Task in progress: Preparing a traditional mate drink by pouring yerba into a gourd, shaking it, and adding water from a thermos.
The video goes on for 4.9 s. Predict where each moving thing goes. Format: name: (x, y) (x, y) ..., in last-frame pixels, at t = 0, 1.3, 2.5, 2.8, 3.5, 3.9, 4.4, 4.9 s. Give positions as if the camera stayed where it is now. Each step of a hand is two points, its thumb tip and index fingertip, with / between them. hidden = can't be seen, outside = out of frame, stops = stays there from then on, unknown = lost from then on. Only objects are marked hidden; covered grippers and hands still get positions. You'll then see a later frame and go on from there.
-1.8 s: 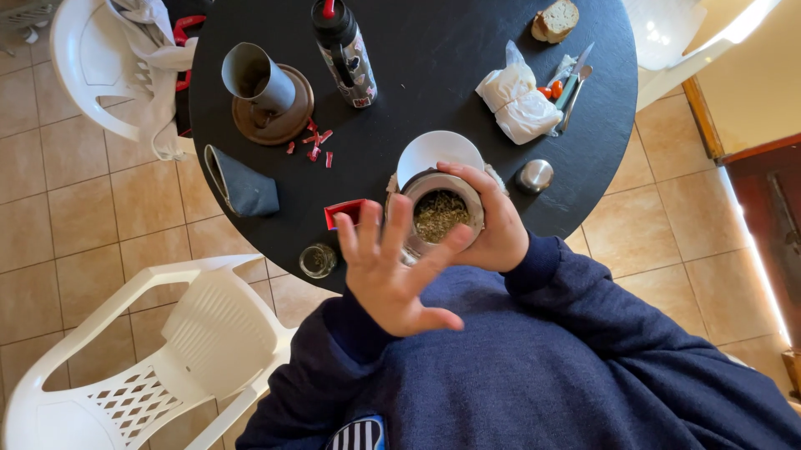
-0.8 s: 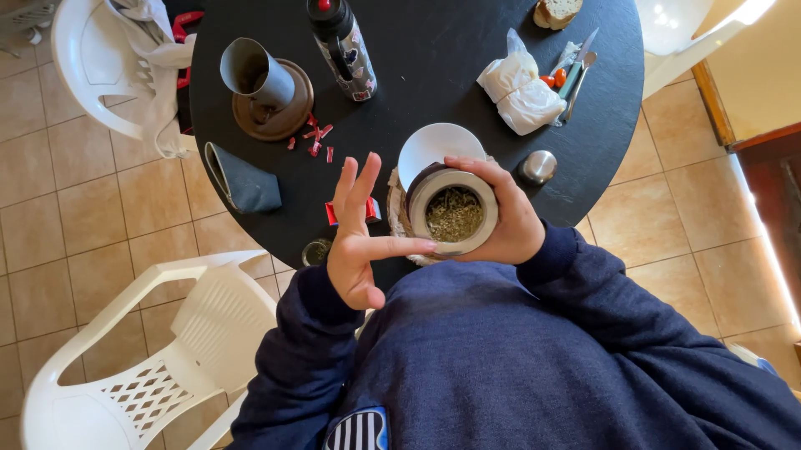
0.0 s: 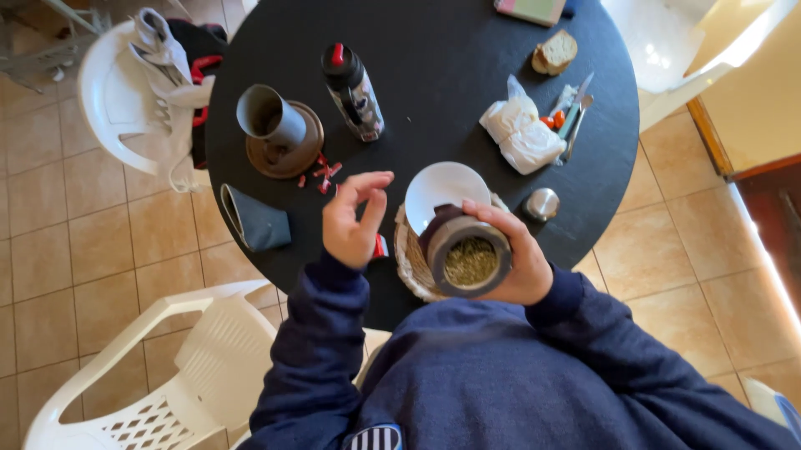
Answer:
mate gourd with metal rim: (466, 252) (510, 216) (669, 279) (674, 274) (627, 271) (664, 273) (733, 273) (697, 269)
small round steel cap: (541, 204) (541, 204) (545, 211) (539, 199) hidden hidden (395, 293) (395, 293)
metal bombilla straw: (577, 126) (577, 126) (577, 126) (577, 126) (577, 126) (577, 126) (577, 113) (420, 199)
left hand: (382, 189)/(388, 179) (338, 57)/(330, 63) (526, 234)/(548, 199) (531, 226)/(533, 181) (399, 310)/(384, 273) (534, 203)/(528, 198) (562, 138)/(558, 144) (427, 216)/(429, 234)
right hand: (451, 296)/(480, 210) (488, 254)/(538, 179) (612, 298)/(719, 265) (615, 297)/(721, 257) (580, 311)/(676, 254) (619, 310)/(718, 255) (678, 305)/(793, 261) (644, 300)/(760, 257)

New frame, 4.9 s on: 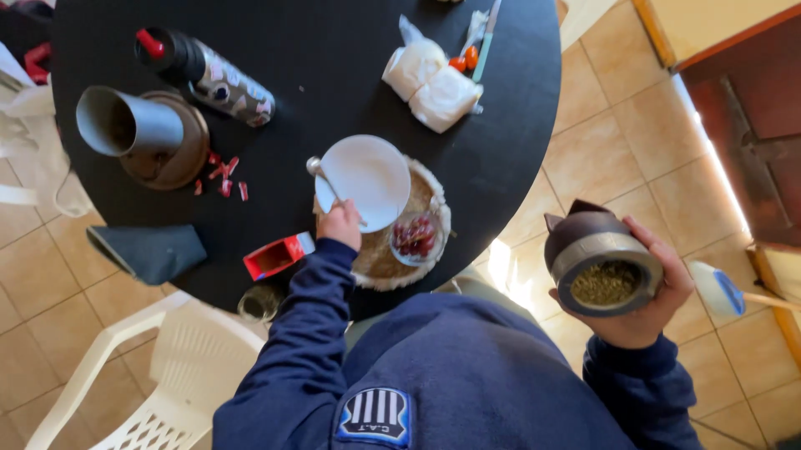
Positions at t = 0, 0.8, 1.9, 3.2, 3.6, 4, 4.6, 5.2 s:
mate gourd with metal rim: (599, 265) (465, 346) (448, 319) (365, 270) (367, 264) (373, 263) (364, 267) (350, 279)
metal bombilla straw: (333, 189) (343, 231) (371, 254) (310, 273) stops
left hand: (350, 201)/(358, 218) (365, 237)/(379, 256) (363, 249)/(354, 247) (342, 300)/(334, 287) (348, 298)/(338, 281) (348, 300)/(338, 281) (372, 297)/(340, 245) (355, 305)/(334, 259)
right hand: (551, 300)/(659, 252) (429, 375)/(496, 331) (419, 351)/(470, 298) (353, 294)/(377, 248) (355, 292)/(379, 243) (362, 289)/(382, 240) (361, 291)/(373, 248) (403, 271)/(390, 241)

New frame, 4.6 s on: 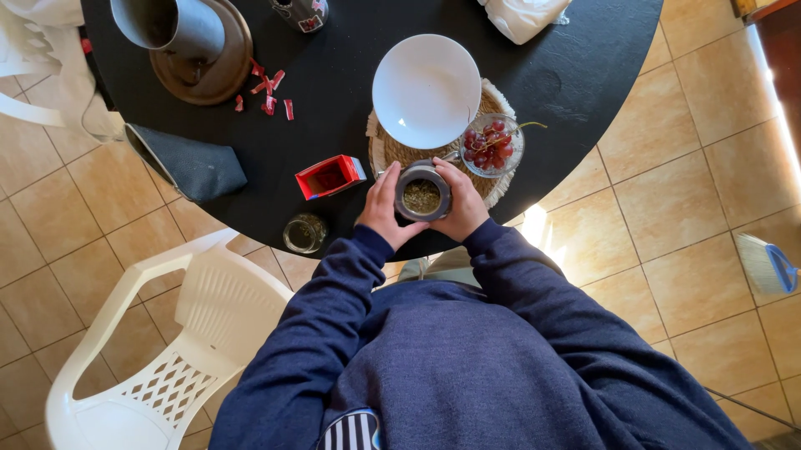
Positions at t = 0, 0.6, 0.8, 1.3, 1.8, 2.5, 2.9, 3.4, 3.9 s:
mate gourd with metal rim: (422, 193) (407, 203) (411, 198) (426, 186) (436, 192) (429, 191) (427, 193) (430, 190) (433, 186)
left hand: (426, 228)/(396, 166) (410, 234)/(392, 178) (410, 228)/(403, 172) (416, 217)/(427, 158) (426, 221)/(439, 162) (435, 225)/(407, 170) (413, 233)/(388, 182) (425, 224)/(403, 179) (426, 223)/(405, 176)
right hand: (416, 219)/(437, 167) (457, 205)/(448, 168) (455, 201)/(443, 164) (453, 207)/(446, 168) (436, 220)/(454, 157) (425, 223)/(439, 158) (428, 222)/(438, 158) (426, 211)/(442, 163) (430, 212)/(444, 154)

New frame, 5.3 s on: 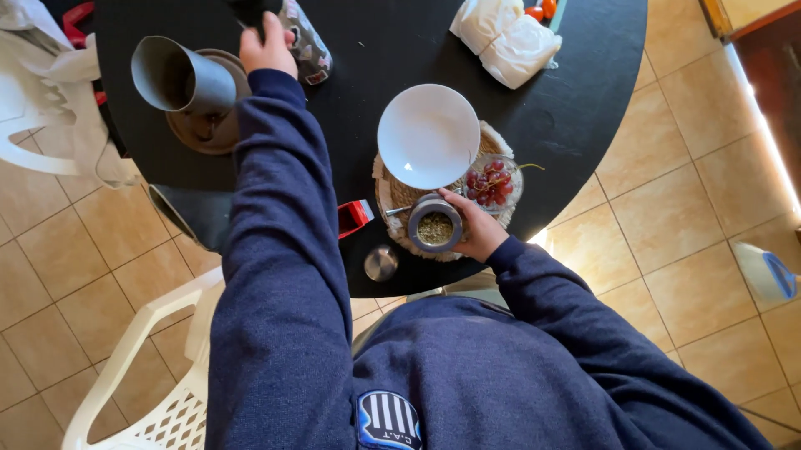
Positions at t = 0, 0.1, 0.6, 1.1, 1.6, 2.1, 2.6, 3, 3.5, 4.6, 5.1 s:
sticker-covered thermos with red spout: (295, 35) (295, 35) (206, 128) (380, 284) (396, 261) (397, 256) (401, 250) (404, 245) (412, 236) (404, 240) (404, 239)
left hand: (268, 13)/(278, 31) (254, 7)/(264, 24) (172, 106)/(86, 161) (399, 282)/(357, 291) (418, 274)/(378, 279) (418, 269)/(381, 271) (418, 265)/(383, 259) (421, 261)/(386, 251) (431, 257)/(396, 243) (423, 261)/(389, 245) (421, 260)/(388, 247)

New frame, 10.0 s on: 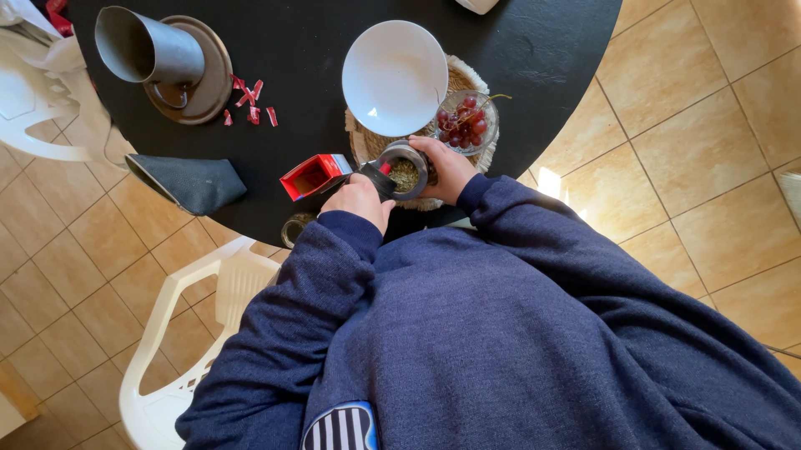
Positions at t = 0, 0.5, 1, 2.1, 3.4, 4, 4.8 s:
sticker-covered thermos with red spout: (373, 183) (386, 178) (367, 187) (133, 119) (248, 83) stops
small round steel cap: hidden hidden hidden (355, 218) (358, 210) (410, 207) (403, 206)
left hand: (393, 203)/(356, 192) (404, 202)/(369, 189) (388, 207)/(351, 198) (137, 145)/(119, 187) (372, 215)/(348, 190) (420, 226)/(399, 190) (417, 225)/(390, 180)

